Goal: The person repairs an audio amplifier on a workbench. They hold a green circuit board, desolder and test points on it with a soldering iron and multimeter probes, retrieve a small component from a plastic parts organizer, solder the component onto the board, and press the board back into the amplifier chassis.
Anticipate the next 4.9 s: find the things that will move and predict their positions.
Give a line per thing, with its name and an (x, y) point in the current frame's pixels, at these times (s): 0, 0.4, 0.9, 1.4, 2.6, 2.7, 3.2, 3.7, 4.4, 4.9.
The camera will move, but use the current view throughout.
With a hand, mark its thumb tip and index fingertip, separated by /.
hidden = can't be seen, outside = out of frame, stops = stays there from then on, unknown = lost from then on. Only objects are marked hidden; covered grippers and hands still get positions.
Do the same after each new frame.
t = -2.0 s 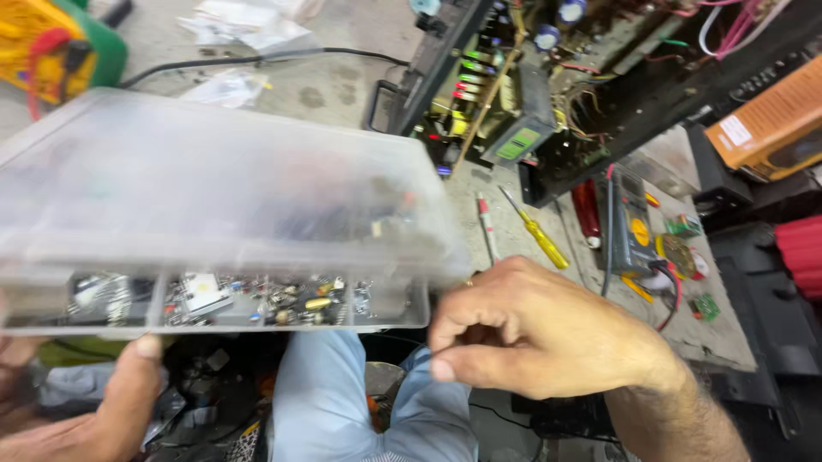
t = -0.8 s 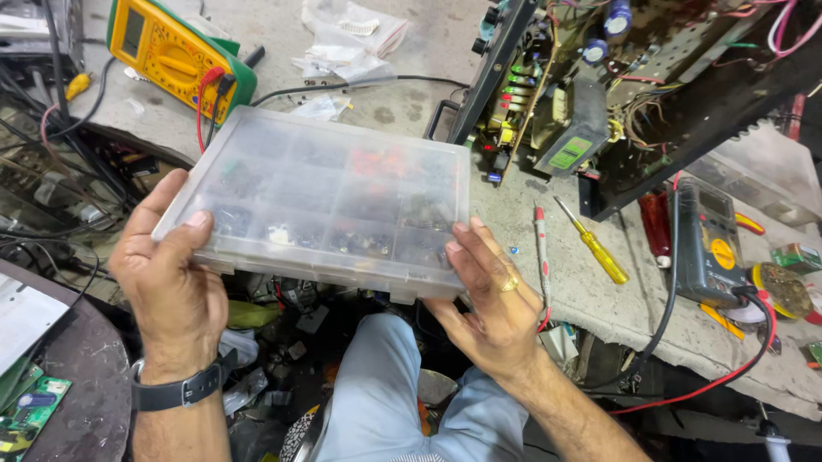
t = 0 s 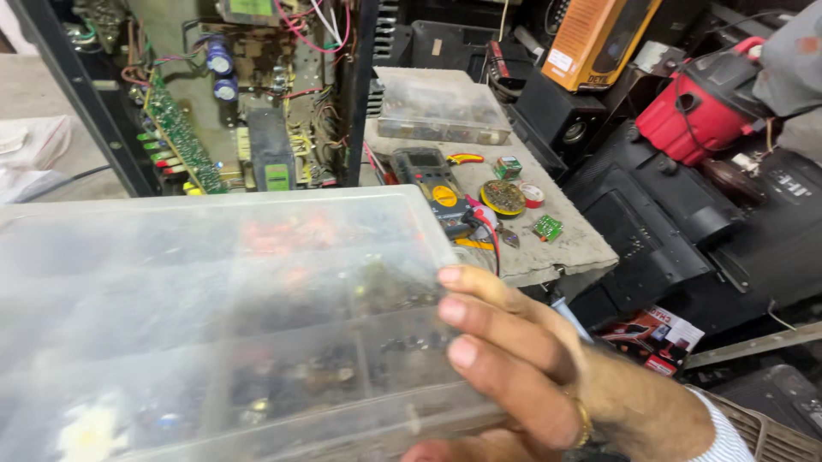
translucent plastic parts organizer: (218, 327) (541, 198) (494, 81) (462, 97) (442, 80) stops
small blue electronic component: (280, 284) (280, 284) (280, 284) (280, 284) (305, 283) (310, 277) (311, 281) (312, 286) (322, 277) (323, 290)
left hand: (124, 371)/(53, 322) (451, 268)/(380, 137) (240, 261)/(224, 271) (238, 261)/(233, 282) (285, 278)/(283, 277) (287, 273)/(284, 272) (299, 275)/(293, 274) (310, 280)/(299, 274) stops
right hand: (412, 442)/(440, 413) (705, 324)/(793, 274) (562, 104)/(573, 72) (504, 134)/(492, 93) (309, 285)/(302, 271) (312, 279)/(309, 270) (315, 282)/(313, 274) (319, 283)/(318, 278) (331, 270)/(325, 269) (328, 281)/(322, 282)

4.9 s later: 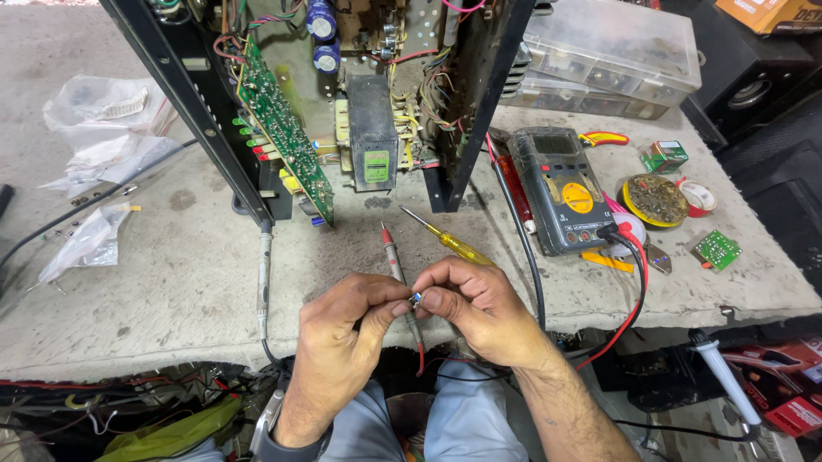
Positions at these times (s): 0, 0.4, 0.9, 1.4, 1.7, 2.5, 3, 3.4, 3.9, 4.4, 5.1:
small blue electronic component: (416, 298) (414, 295) (384, 266) (327, 244) (332, 247) (352, 202) (357, 201) (341, 152) (310, 162) (295, 159) (296, 169)
green circuit board with LEDs: (284, 132) (284, 132) (284, 132) (284, 132) (284, 132) (290, 131) (288, 119) (275, 125) (270, 122) stops
left hand: (403, 301)/(401, 290) (411, 296)/(404, 288) (382, 270)/(377, 261) (331, 242)/(327, 236) (334, 244)/(325, 237) (325, 191)/(289, 166) (307, 178)/(285, 143) (293, 183)/(284, 157) (290, 182)/(276, 151) stops
right hand: (426, 297)/(417, 292) (423, 296)/(416, 294) (396, 270)/(391, 260) (353, 239)/(342, 227) (362, 237)/(349, 225) (376, 201)/(369, 192) (374, 201)/(368, 192) (359, 153)/(361, 140) (323, 155)/(323, 154) (305, 155)/(302, 148) (305, 161)/(302, 160)

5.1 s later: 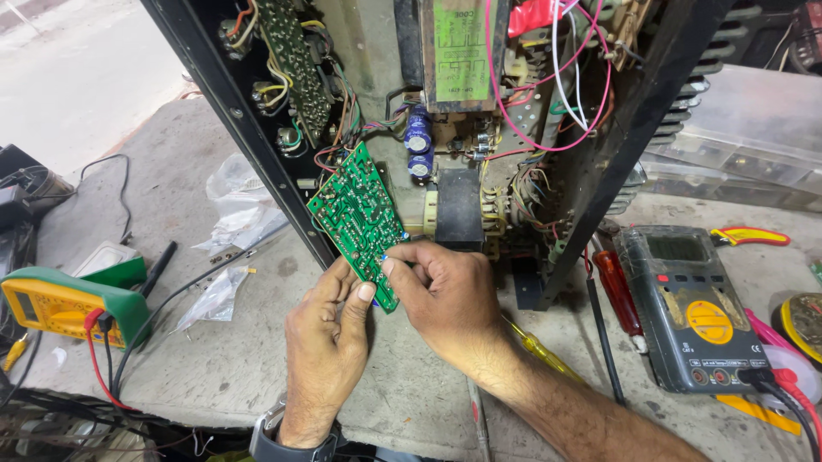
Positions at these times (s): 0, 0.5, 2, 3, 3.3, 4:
small blue electronic component: (383, 259) (418, 241) (384, 260) (376, 255) stops
green circuit board with LEDs: (360, 222) (385, 219) (352, 226) stops
left hand: (371, 284)/(363, 249) (396, 284)/(364, 257) (367, 296)/(349, 258) (371, 293)/(354, 254) stops
right hand: (389, 261)/(387, 257) (421, 248)/(425, 238) (390, 263)/(392, 255) (384, 260)/(383, 249) stops

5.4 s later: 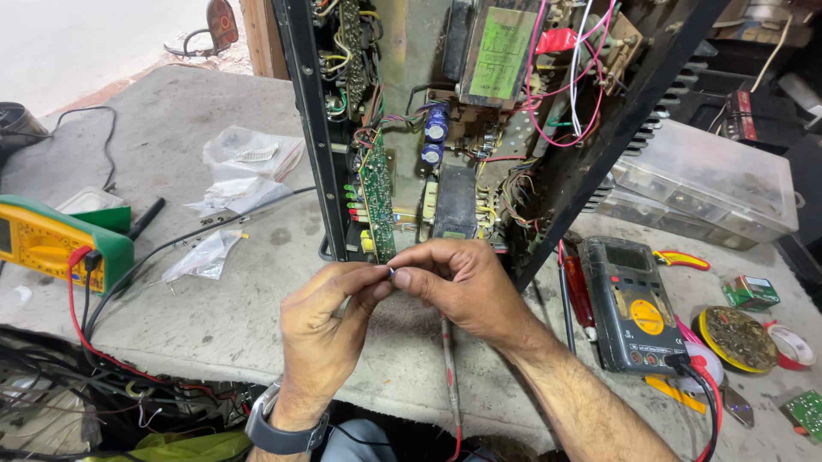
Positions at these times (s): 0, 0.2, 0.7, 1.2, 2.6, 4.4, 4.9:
small blue electronic component: (392, 272) (393, 270) (397, 275) hidden (376, 284) hidden hidden
left hand: (386, 286)/(382, 267) (391, 287)/(382, 270) (389, 295)/(390, 274) (386, 300)/(392, 277) (389, 301)/(384, 288) unknown
right hand: (399, 279)/(391, 269) (402, 272)/(390, 273) (404, 275)/(399, 292) (407, 279)/(397, 292) (400, 280)/(401, 294) outside/(620, 458) outside

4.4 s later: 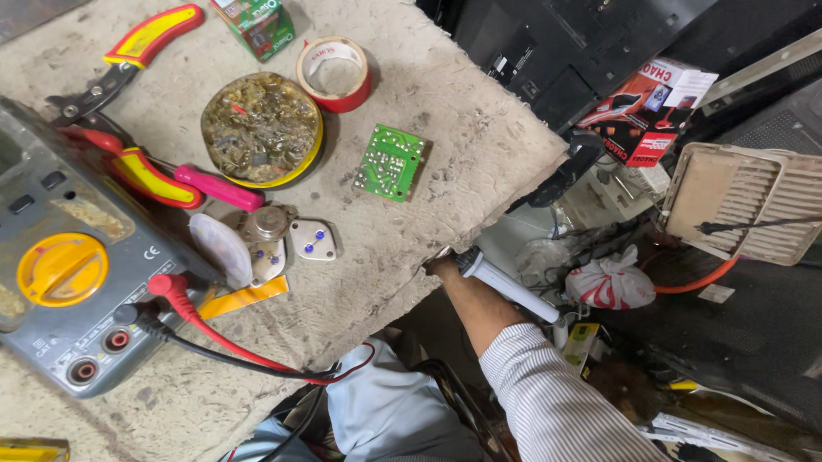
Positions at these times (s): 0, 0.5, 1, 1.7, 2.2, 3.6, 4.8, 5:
right hand: (414, 229)/(412, 216) (422, 285)/(430, 265) (352, 441)/(357, 431) outside outside unknown

